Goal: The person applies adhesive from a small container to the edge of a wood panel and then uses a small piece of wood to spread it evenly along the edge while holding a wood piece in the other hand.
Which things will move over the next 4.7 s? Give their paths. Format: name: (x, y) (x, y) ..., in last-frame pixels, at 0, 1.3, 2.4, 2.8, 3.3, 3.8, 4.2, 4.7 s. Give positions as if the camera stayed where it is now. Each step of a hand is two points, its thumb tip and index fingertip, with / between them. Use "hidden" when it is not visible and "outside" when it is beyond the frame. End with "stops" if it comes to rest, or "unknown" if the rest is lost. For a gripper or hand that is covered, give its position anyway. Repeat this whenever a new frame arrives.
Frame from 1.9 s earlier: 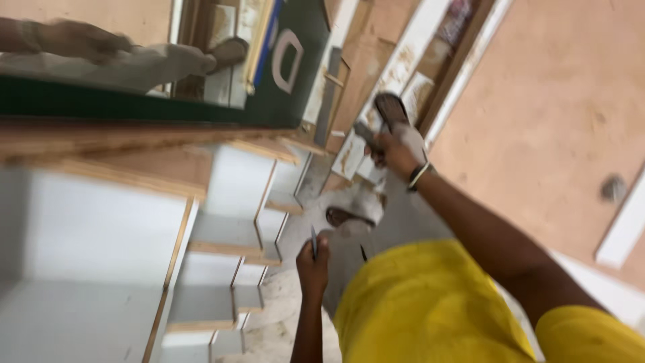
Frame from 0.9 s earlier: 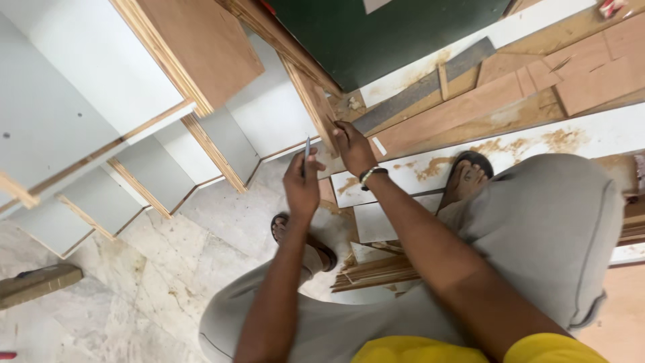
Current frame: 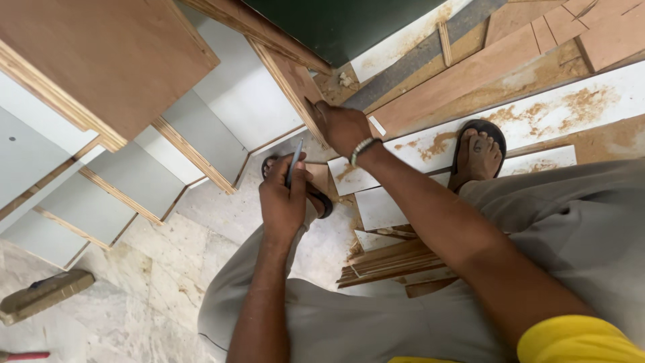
gray-blue pen: (293, 164) (281, 144) (305, 156) (304, 132) (292, 129) (290, 133) (294, 135) (296, 131)
flat metal scraper blade: (315, 112) (313, 112) (310, 103) (309, 103) (311, 107) (309, 95) (308, 94) (300, 87)
left hand: (300, 164)/(303, 157) (288, 143)/(297, 145) (314, 151)/(318, 159) (312, 129)/(319, 133) (302, 129)/(309, 134) (298, 132)/(307, 136) (304, 133)/(310, 138) (307, 128)/(312, 131)
right hand: (319, 119)/(321, 114) (318, 118)/(315, 103) (314, 108)/(315, 102) (318, 108)/(315, 97) (318, 115)/(316, 105) (314, 95)/(313, 88) (307, 91)/(307, 84) (304, 94)/(306, 92)

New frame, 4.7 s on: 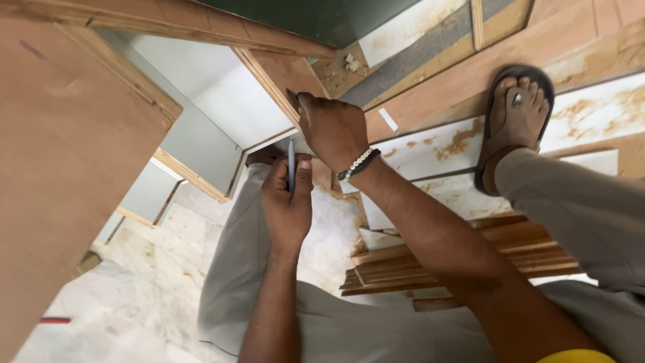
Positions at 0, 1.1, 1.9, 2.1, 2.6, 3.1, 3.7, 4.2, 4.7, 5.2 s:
gray-blue pen: (291, 165) (266, 126) (273, 128) (272, 127) (275, 130) (274, 133) (274, 129) (277, 130) (274, 133) (273, 125)
flat metal scraper blade: (294, 102) (321, 117) (313, 108) (319, 116) (321, 116) (320, 113) (319, 111) (326, 117) (333, 126) (336, 119)
left hand: (304, 163)/(310, 164) (295, 121)/(287, 126) (296, 122)/(293, 132) (295, 121)/(293, 125) (297, 125)/(294, 131) (297, 129)/(293, 136) (297, 123)/(292, 129) (300, 127)/(294, 132) (298, 130)/(292, 137) (296, 122)/(290, 129)
right hand: (299, 112)/(302, 107) (333, 117)/(329, 118) (329, 97)/(323, 97) (330, 104)/(323, 103) (337, 107)/(330, 110) (336, 105)/(327, 109) (334, 99)/(325, 102) (339, 109)/(330, 112) (343, 119)/(337, 126) (342, 112)/(334, 116)

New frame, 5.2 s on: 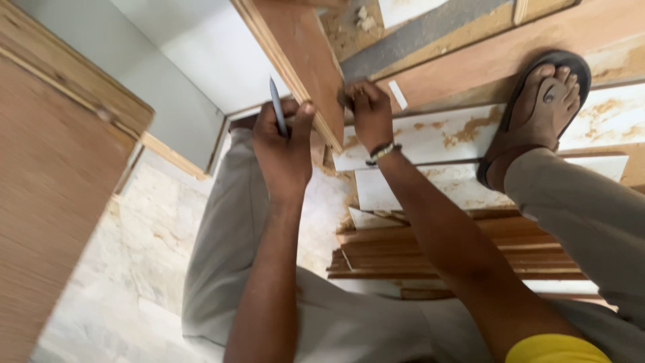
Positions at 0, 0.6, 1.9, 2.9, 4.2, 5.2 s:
flat metal scraper blade: (347, 100) (321, 75) (334, 90) (315, 75) (329, 75) (319, 108)
right hand: (355, 92)/(345, 95) (336, 63)/(326, 67) (349, 70)/(339, 77) (336, 64)/(331, 72) (335, 92)/(334, 58) (324, 96)/(333, 100)

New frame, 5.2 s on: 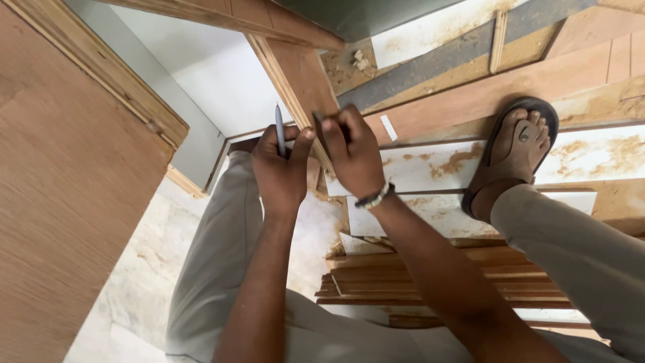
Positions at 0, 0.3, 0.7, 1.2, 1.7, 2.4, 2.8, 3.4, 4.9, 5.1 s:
gray-blue pen: (280, 131) (280, 132) (278, 131) (282, 135) (279, 128) (292, 167) (277, 143) (284, 125) (277, 101) (281, 106)
flat metal scraper blade: (319, 128) (315, 115) (314, 117) (321, 135) (343, 122) (337, 138) (338, 90) (292, 50) (314, 95) (310, 94)
left hand: (310, 131)/(302, 140) (309, 131)/(301, 141) (308, 133)/(299, 139) (311, 135)/(301, 139) (295, 130)/(293, 136) (318, 171)/(319, 177) (314, 147)/(290, 140) (318, 130)/(302, 133) (278, 103)/(300, 107) (289, 108)/(303, 118)
right hand: (325, 117)/(333, 122) (325, 107)/(332, 118) (323, 108)/(333, 122) (328, 126)/(336, 136) (333, 120)/(331, 117) (343, 155)/(349, 142) (345, 82)/(343, 73) (304, 46)/(298, 40) (318, 102)/(324, 93) (314, 104)/(317, 92)

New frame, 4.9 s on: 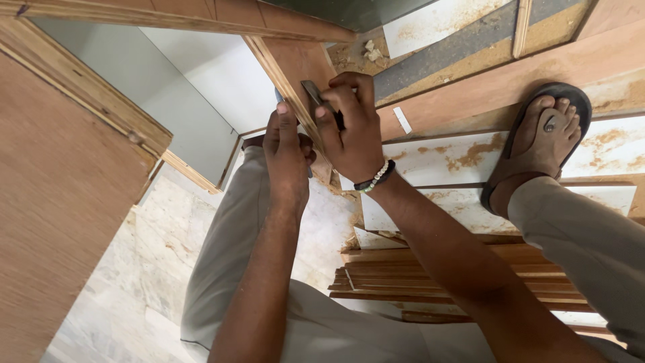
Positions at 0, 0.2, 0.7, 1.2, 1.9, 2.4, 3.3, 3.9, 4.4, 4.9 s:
gray-blue pen: (281, 103) (284, 107) (291, 118) stops
flat metal scraper blade: (315, 97) (312, 95) (311, 107) (321, 105) (321, 115) (330, 127) (334, 117) (326, 111) (318, 100) (311, 87)
left hand: (281, 105)/(305, 107) (292, 109)/(308, 119) (302, 119)/(312, 120) (304, 117)/(313, 119) (305, 113)/(313, 116) (305, 115)/(311, 116) (306, 116)/(312, 113) (307, 116)/(311, 115) (305, 117)/(308, 106) (307, 118)/(310, 119)
right hand: (319, 104)/(326, 94) (316, 105)/(319, 93) (319, 102)/(325, 101) (332, 115)/(333, 111) (317, 133)/(325, 124) (320, 146)/(331, 124) (344, 128)/(343, 119) (328, 120)/(332, 107) (324, 102)/(328, 95) (322, 94)/(325, 94)

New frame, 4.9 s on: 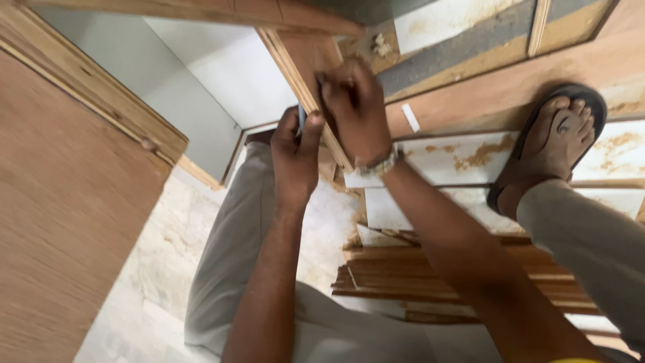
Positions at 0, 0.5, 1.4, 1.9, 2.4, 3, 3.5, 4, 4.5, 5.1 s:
gray-blue pen: (301, 119) (303, 122) (301, 121) (302, 120) (303, 123) (260, 120) (306, 258) outside outside outside
flat metal scraper blade: (322, 83) (322, 71) (335, 113) (336, 109) (331, 97) (370, 116) (390, 251) outside outside outside
left hand: (318, 115)/(320, 117) (319, 117)/(320, 121) (318, 114)/(322, 117) (320, 115)/(323, 117) (320, 114)/(323, 116) (296, 112)/(283, 110) (367, 288)/(350, 246) outside outside outside
right hand: (334, 91)/(337, 90) (329, 81)/(334, 80) (335, 110)/(342, 109) (339, 110)/(343, 108) (332, 93)/(339, 94) (390, 95)/(357, 107) (435, 202)/(377, 203) (451, 357)/outside outside outside

